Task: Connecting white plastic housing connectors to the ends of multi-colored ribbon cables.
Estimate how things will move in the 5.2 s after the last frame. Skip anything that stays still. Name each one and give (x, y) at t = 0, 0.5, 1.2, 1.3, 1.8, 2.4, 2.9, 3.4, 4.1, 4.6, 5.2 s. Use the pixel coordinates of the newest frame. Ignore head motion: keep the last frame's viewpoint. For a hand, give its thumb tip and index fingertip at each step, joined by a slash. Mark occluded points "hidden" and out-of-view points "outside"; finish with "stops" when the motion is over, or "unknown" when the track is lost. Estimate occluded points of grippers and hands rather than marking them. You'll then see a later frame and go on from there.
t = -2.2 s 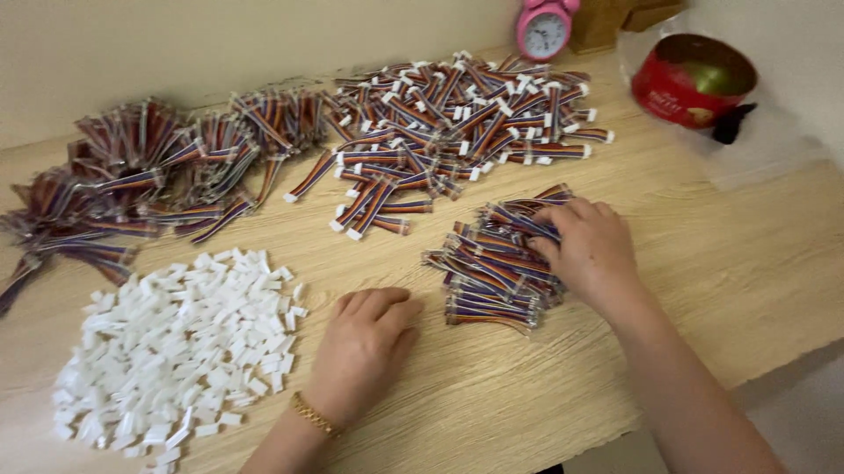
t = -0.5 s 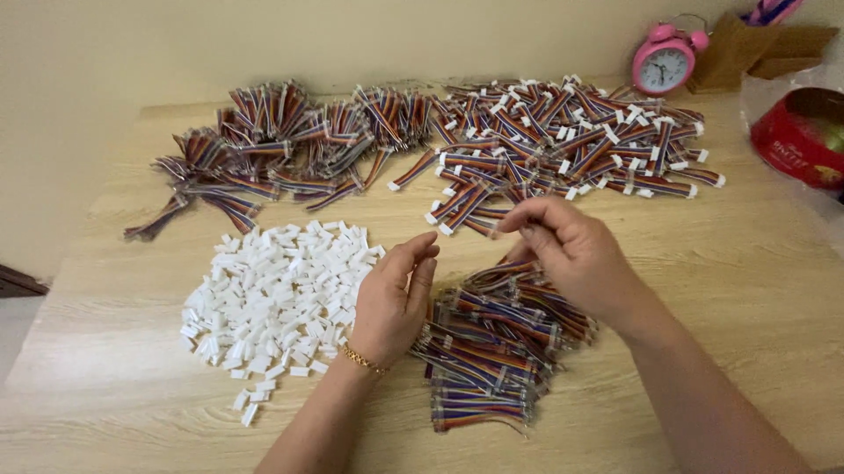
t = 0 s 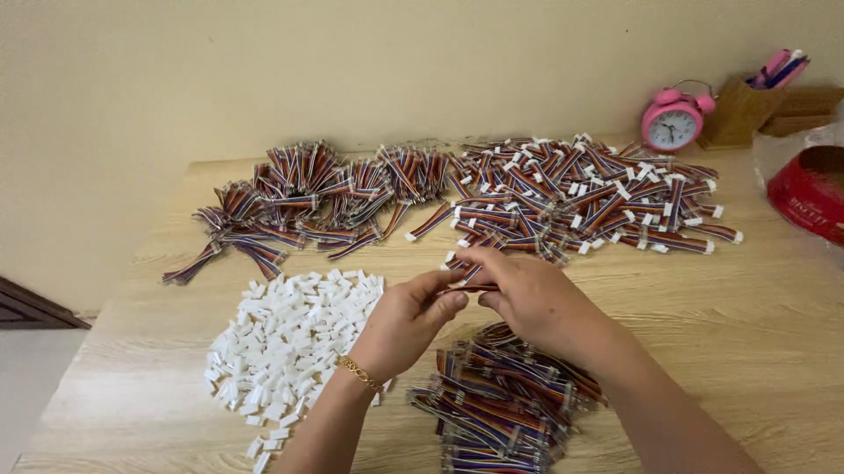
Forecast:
multi-colored ribbon cable: (467, 287) (455, 272) (462, 312) (458, 316) (460, 315) (456, 303) (457, 306) (462, 309) (473, 304) (479, 293) (469, 321)
left hand: (461, 300)/(466, 277) (424, 278)/(438, 273) (459, 336)/(462, 321) (459, 335)/(462, 325) (461, 325)/(464, 321) (455, 312)/(461, 315) (462, 320)/(465, 322) (467, 320)/(474, 319) (464, 314)/(475, 321) (452, 312)/(458, 322) (459, 330)/(461, 334)
right hand: (483, 299)/(462, 248) (495, 285)/(480, 245) (472, 308)/(453, 279) (468, 310)/(448, 281) (476, 303)/(455, 269) (467, 309)/(455, 266) (477, 310)/(456, 263) (472, 300)/(458, 287) (484, 284)/(477, 246) (503, 268)/(500, 233) (476, 318)/(477, 328)

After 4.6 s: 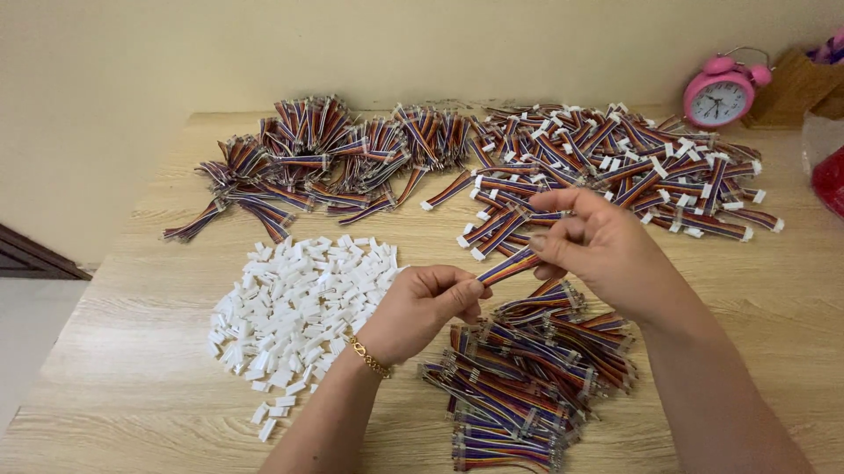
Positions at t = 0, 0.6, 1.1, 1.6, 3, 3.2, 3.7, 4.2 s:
multi-colored ribbon cable: (509, 267) (496, 296) (493, 299) (493, 271) (483, 275) (482, 271) (493, 266) (492, 266)
left hand: (479, 286)/(484, 296) (485, 305)/(487, 310) (476, 304)/(470, 306) (450, 250)/(471, 267) (465, 266)/(474, 270) (466, 263)/(469, 266) (390, 254)/(385, 245) (430, 300)/(421, 291)
right hand: (539, 241)/(536, 202) (504, 294)/(504, 304) (505, 291)/(503, 305) (503, 276)/(496, 286) (488, 286)/(477, 285) (483, 277)/(469, 278) (495, 267)/(492, 278) (496, 270)/(489, 279)

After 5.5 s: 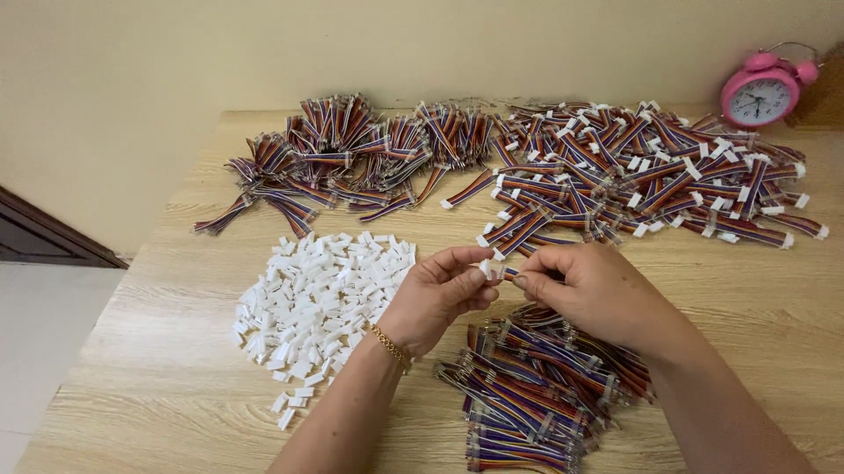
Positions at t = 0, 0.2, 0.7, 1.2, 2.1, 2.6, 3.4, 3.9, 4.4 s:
left hand: (482, 271)/(489, 251) (480, 272)/(489, 252) (485, 274)/(494, 255) (488, 277)/(497, 255) (493, 278)/(496, 253) (491, 279)/(498, 273) (496, 281)/(504, 274) stops

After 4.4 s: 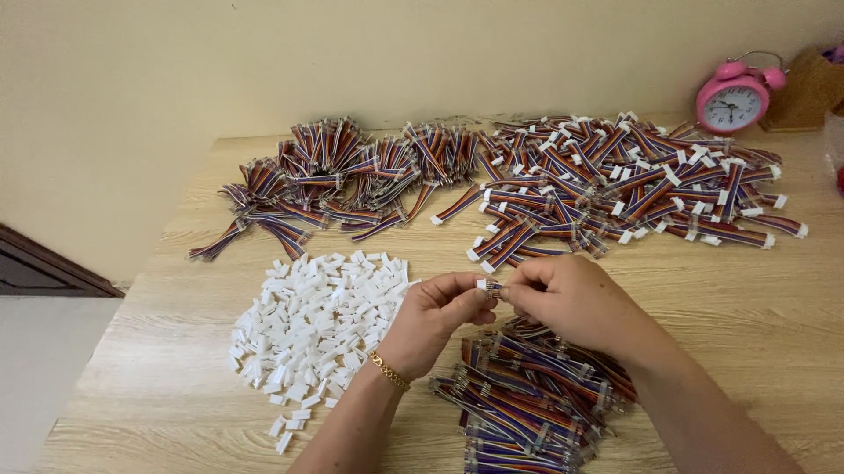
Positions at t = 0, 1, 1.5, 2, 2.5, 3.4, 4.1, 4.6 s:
left hand: (480, 295)/(488, 284) (484, 299)/(491, 287) (488, 304)/(496, 291) (487, 303)/(496, 292) (478, 297)/(481, 282) (506, 314)/(512, 300) stops
right hand: (515, 295)/(511, 308) (513, 298)/(511, 308) (518, 297)/(512, 310) (511, 298)/(516, 311) (507, 283)/(503, 289) (628, 362)/(636, 327) (652, 389)/(652, 373) (647, 373)/(642, 363)

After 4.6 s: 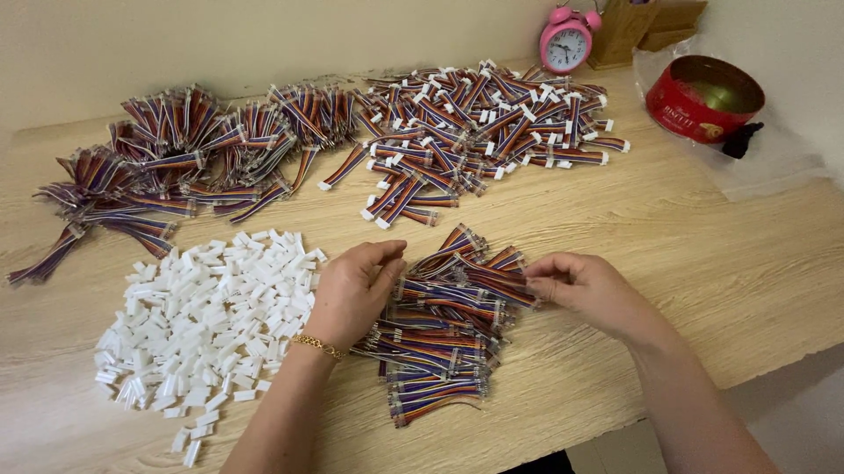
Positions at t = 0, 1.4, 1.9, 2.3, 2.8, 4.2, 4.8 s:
multi-colored ribbon cable: (498, 280) (382, 243) (397, 234) (399, 243) (399, 264) (385, 232) (380, 237)
left hand: (398, 265)/(404, 249) (392, 258)/(396, 263) (379, 261)/(389, 263) (379, 264)/(388, 270) (391, 277)/(395, 278) (373, 241)/(372, 231) (364, 236)/(368, 231)
right hand: (529, 289)/(525, 283) (389, 249)/(376, 230) (412, 205)/(408, 212) (416, 224)/(406, 220) (410, 260)/(420, 269) (387, 235)/(386, 248) (374, 244)/(378, 254)

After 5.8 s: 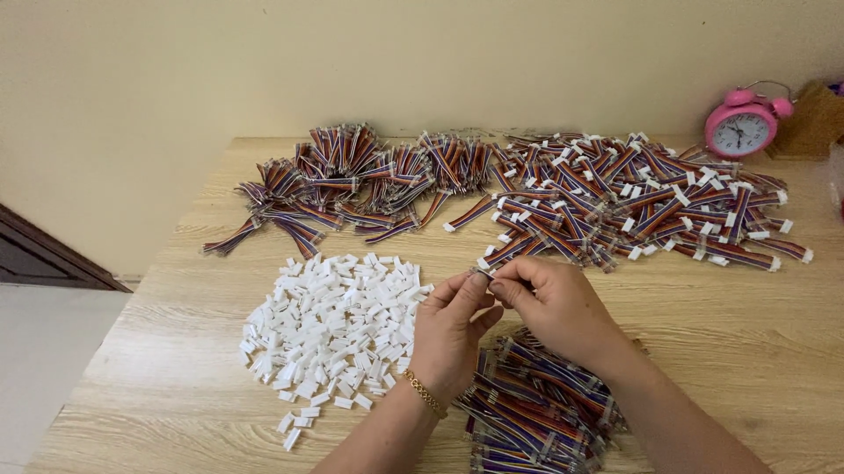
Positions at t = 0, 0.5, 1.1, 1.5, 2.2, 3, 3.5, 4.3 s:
left hand: (477, 282)/(480, 280) (482, 285)/(483, 281) (476, 286)/(477, 285) (478, 285)/(483, 277) (475, 284)/(487, 281) (474, 278)/(481, 278) (480, 279)/(486, 279) (438, 304)/(430, 292)

